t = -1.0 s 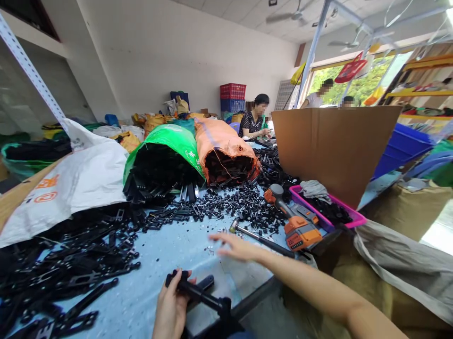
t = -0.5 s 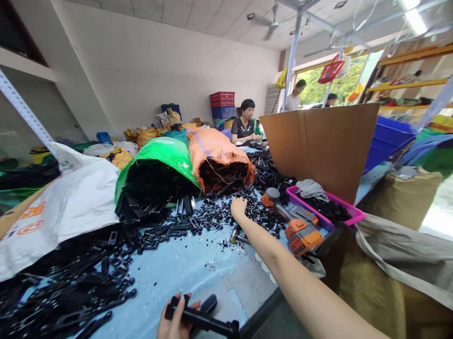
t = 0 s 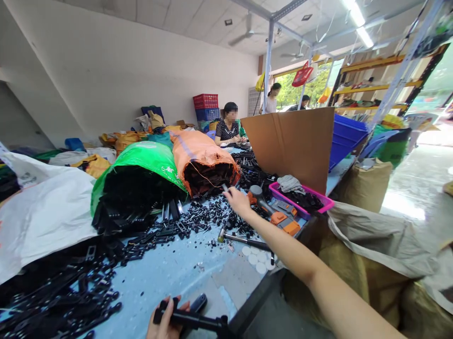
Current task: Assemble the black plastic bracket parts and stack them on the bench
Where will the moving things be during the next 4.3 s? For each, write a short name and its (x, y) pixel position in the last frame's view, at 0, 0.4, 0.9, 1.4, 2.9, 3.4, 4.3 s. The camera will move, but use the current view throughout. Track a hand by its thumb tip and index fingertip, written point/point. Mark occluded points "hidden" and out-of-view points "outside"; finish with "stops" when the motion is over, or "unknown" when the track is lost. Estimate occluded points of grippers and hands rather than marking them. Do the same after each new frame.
black plastic folding bracket: (194, 307) (193, 311) (185, 315) (180, 331) (181, 324) (182, 322) (193, 318)
long black plastic arm: (193, 319) (196, 320) (208, 310) (199, 306) (193, 318) (193, 318) (199, 320)
small flat black plastic piece: (227, 190) (299, 189) hidden hidden hidden hidden hidden
left hand: (174, 300)/(170, 298) (176, 296)/(172, 297) (195, 302)/(194, 288) (211, 321)/(200, 305) outside/(161, 322) outside/(163, 324) (197, 335)/(189, 315)
right hand: (228, 193)/(231, 193) (291, 187)/(295, 185) (226, 306)/(226, 296) (218, 308)/(220, 298) (206, 269)/(207, 266) (201, 301)/(204, 303) (215, 314)/(221, 291)

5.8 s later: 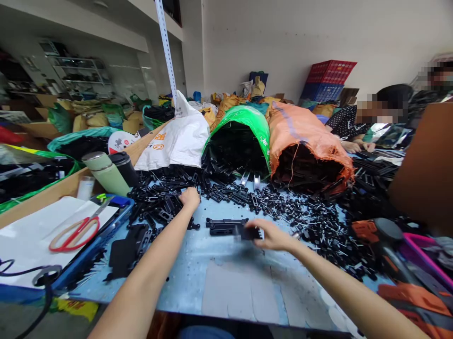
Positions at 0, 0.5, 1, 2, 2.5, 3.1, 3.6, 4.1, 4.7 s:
black plastic folding bracket: (249, 233) (256, 266) (261, 276) (250, 277) (240, 270) (241, 274) (243, 283) (241, 284) (240, 286)
long black plastic arm: hidden hidden hidden hidden hidden hidden (301, 216) (273, 301) (269, 304)
short black ball-end link: hidden (232, 267) (242, 266) (244, 261) (234, 279) hidden hidden hidden hidden
left hand: (199, 192)/(194, 192) (233, 257)/(234, 256) (240, 268)/(241, 252) (241, 260)/(245, 245) (229, 269)/(225, 251) (247, 282)/(253, 268) (264, 287)/(268, 261) (267, 280)/(265, 269) (273, 326)/(264, 285)
right hand: (255, 242)/(244, 229) (251, 266)/(249, 247) (258, 259)/(248, 242) (250, 268)/(247, 244) (273, 186)/(279, 180) (287, 189)/(290, 185) (296, 221)/(300, 234) (286, 321)/(282, 305) (280, 316)/(284, 310)

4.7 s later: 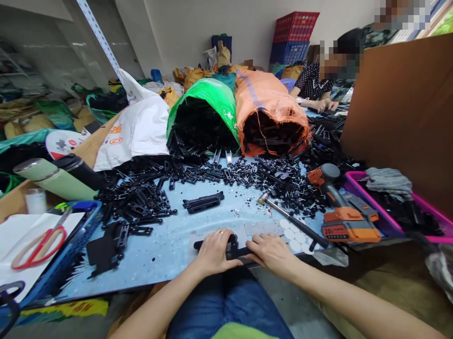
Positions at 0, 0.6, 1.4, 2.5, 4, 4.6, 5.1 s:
black plastic folding bracket: (216, 245) (226, 234) (226, 234) (224, 235) (228, 236) (225, 235) (219, 238)
long black plastic arm: (246, 251) (251, 239) (258, 236) (258, 236) (261, 234) (255, 234) (259, 232)
left hand: (242, 264)/(235, 238) (237, 203)/(235, 195) (234, 188)/(239, 185) (203, 235)/(209, 230) (247, 250)/(243, 230) (212, 239)/(210, 230) (205, 246)/(209, 235)
right hand: (248, 255)/(252, 251) (252, 242)/(252, 236) (257, 183)/(256, 182) (238, 225)/(246, 232) (249, 247)/(240, 231) (255, 243)/(249, 224) (231, 246)/(224, 234)

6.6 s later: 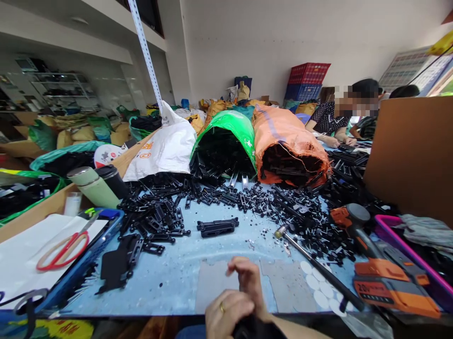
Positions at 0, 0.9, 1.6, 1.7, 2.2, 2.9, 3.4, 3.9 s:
black plastic folding bracket: (244, 329) (220, 212) stops
black plastic folding bracket: hidden (242, 182) (240, 262) (239, 267) (235, 261) (241, 268) (220, 275) (221, 274)
long black plastic arm: hidden hidden hidden hidden hidden hidden (263, 270) (257, 286)
right hand: (238, 287)/(224, 267) (239, 189)/(241, 184) (235, 251)/(230, 237) (237, 251)/(231, 236) (234, 268)/(231, 242) (282, 191)/(283, 183) (272, 269)/(266, 267) (264, 296)/(267, 286)

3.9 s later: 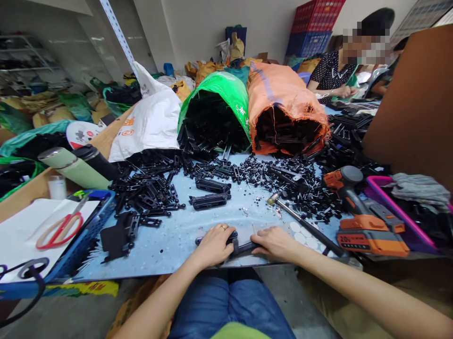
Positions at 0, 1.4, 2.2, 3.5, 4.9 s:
black plastic folding bracket: (216, 239) (234, 236) (232, 233) (231, 237) (229, 240)
long black plastic arm: (249, 247) (264, 242) (264, 242) (267, 241) (268, 246)
left hand: (232, 244)/(237, 230) (251, 188)/(253, 187) (210, 234)/(217, 231) (238, 253)/(236, 246) (223, 253)/(224, 253)
right hand: (254, 254)/(258, 246) (270, 195)/(270, 194) (249, 233)/(249, 234) (246, 250)/(238, 231) (224, 255)/(217, 237)

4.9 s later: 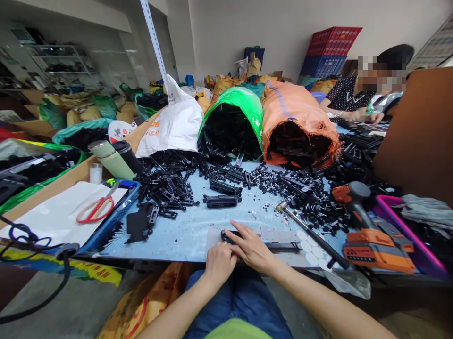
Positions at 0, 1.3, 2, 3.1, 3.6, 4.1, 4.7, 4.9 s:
black plastic folding bracket: (237, 239) (228, 202) stops
small black plastic link: hidden hidden hidden hidden hidden (229, 212) (224, 231) (223, 229)
right hand: (236, 248)/(230, 231) (253, 227)/(247, 219) (237, 157)/(247, 152) unknown

